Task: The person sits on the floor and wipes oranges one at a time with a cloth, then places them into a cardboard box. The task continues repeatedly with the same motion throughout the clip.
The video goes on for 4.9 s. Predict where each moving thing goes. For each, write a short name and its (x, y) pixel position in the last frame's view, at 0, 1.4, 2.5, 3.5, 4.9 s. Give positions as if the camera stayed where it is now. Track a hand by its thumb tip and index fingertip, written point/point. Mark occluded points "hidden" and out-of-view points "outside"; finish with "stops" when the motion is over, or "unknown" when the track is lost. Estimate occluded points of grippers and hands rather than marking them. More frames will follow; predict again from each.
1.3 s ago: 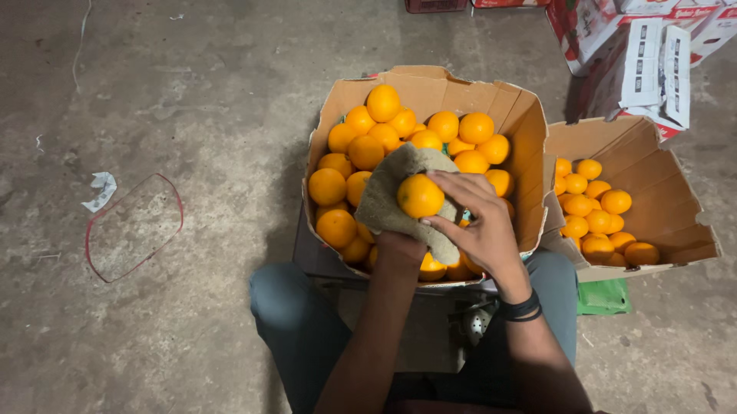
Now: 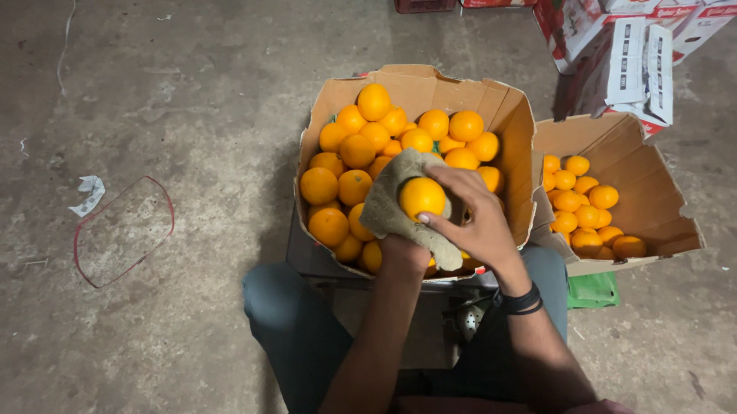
right hand: (423, 218)/(429, 174) (432, 219)/(433, 176) (416, 225)/(425, 176) (411, 228)/(434, 177) (423, 241)/(415, 189)

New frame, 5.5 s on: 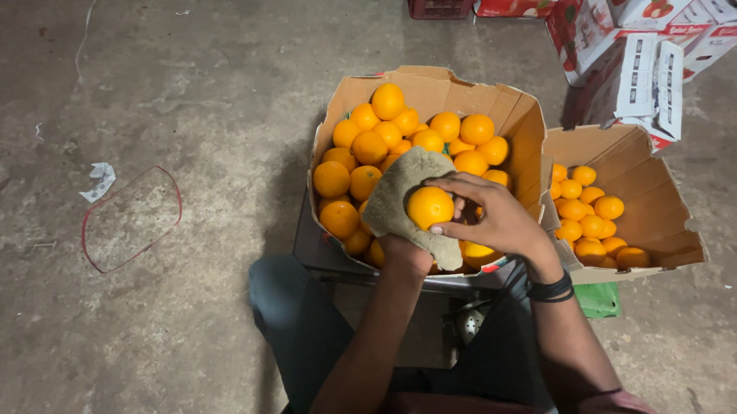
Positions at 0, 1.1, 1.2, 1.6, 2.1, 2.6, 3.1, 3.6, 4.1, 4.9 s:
grey-green wiping cloth: (396, 204) (395, 203) (397, 202) (406, 207) (417, 204) (405, 205) (402, 202) (402, 205) (414, 207) (417, 203)
orange: (430, 208) (426, 204) (429, 203) (438, 186) (447, 164) (438, 190) (437, 210) (434, 190) (440, 173) (592, 134)
left hand: (380, 190)/(427, 173) (379, 190)/(420, 169) (378, 189)/(425, 172) (382, 189)/(433, 166) (386, 184)/(426, 158) (384, 187)/(428, 163) (377, 195)/(413, 172) (377, 191)/(412, 165) (381, 191)/(417, 166) (374, 198)/(411, 176)
right hand: (439, 235)/(431, 187) (435, 232)/(430, 179) (435, 232)/(433, 182) (437, 218)/(446, 166) (447, 192)/(454, 143) (439, 212)/(442, 168) (444, 234)/(438, 189) (441, 214)/(443, 169) (450, 205)/(447, 165) (579, 153)/(615, 132)

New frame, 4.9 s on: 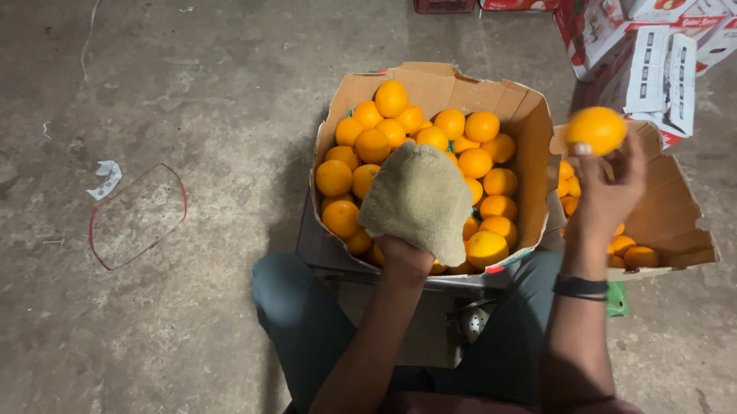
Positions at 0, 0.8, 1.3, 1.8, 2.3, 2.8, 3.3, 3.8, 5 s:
grey-green wiping cloth: (417, 201) (410, 201) (408, 199) (385, 204) (397, 206) (401, 205) (395, 198) (397, 205) (402, 211)
orange: hidden hidden (459, 161) (410, 191) (428, 193) (433, 207) (427, 210) (427, 203) (434, 197)
left hand: (373, 196)/(411, 174) (370, 198)/(404, 176) (369, 196)/(402, 173) (373, 188)/(400, 168) (386, 187)/(410, 168) (390, 193)/(419, 177) (396, 191)/(422, 174) (388, 194)/(417, 171) (389, 189)/(421, 168)
right hand: (582, 151)/(618, 129) (457, 194)/(444, 182) (461, 185)/(461, 134) (415, 215)/(419, 173) (429, 216)/(429, 174) (450, 226)/(430, 183) (417, 228)/(434, 187) (423, 219)/(433, 179) (434, 202)/(439, 173)

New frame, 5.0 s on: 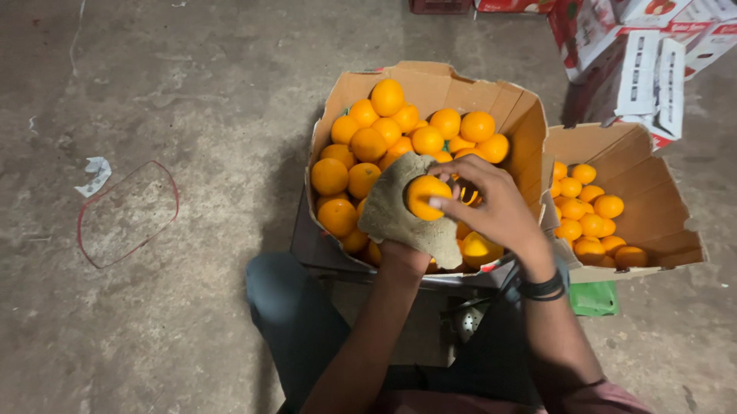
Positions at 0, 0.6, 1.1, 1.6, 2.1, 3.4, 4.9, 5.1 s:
orange: (428, 197) (424, 199) (422, 221) (414, 191) (436, 198) (428, 188) (430, 200) (433, 219)
left hand: (383, 189)/(415, 168) (384, 194)/(418, 174) (387, 193)/(428, 175) (379, 190)/(405, 166) (382, 192)/(416, 166) (378, 190)/(410, 166) (392, 193)/(415, 174) (395, 195)/(427, 184)
right hand: (428, 201)/(433, 173) (433, 202)/(433, 175) (432, 219)/(423, 193) (418, 218)/(423, 174) (436, 220)/(437, 164) (427, 210)/(437, 167) (428, 224)/(436, 180) (437, 228)/(431, 197)

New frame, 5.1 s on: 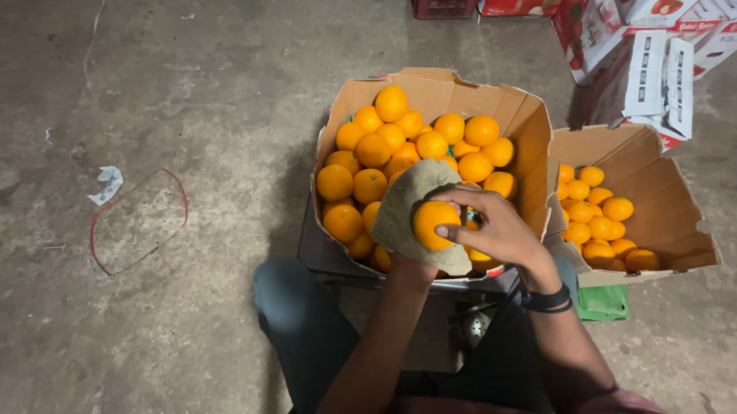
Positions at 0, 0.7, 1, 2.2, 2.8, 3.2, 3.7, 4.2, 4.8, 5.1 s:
orange: (436, 224) (434, 220) (437, 197) (428, 211) (428, 223) (443, 205) (432, 199) (430, 213) (438, 224) (439, 205)
right hand: (440, 233)/(434, 202) (434, 237)/(425, 194) (446, 199)/(452, 173) (440, 216)/(434, 184) (439, 239)/(437, 196) (430, 225)/(437, 182) (439, 214)/(452, 181) (436, 234)/(440, 193) (435, 243)/(434, 198) (441, 213)/(448, 181)

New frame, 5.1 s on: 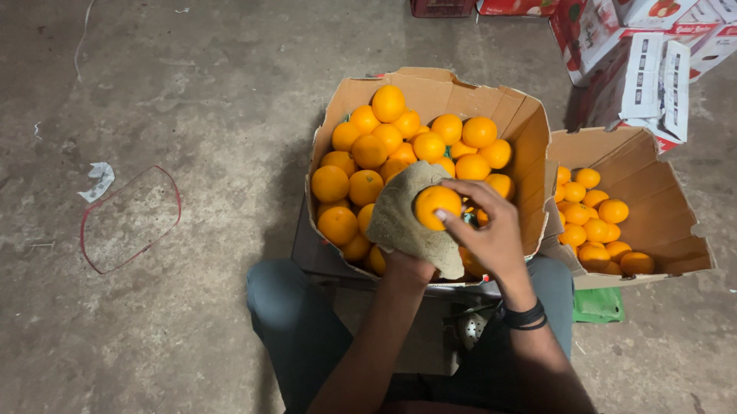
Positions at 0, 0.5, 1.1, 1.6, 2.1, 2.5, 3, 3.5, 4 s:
orange: (438, 207) (432, 210) (430, 216) (424, 200) (434, 221) (431, 222) (605, 168) (620, 251) (620, 251)
right hand: (440, 215)/(448, 183) (427, 236)/(434, 191) (427, 234)/(431, 196) (426, 224)/(434, 180) (443, 222)/(436, 190) (429, 234)/(430, 198) (626, 174)/(575, 147) (476, 196)/(479, 170) (456, 255)/(455, 236)

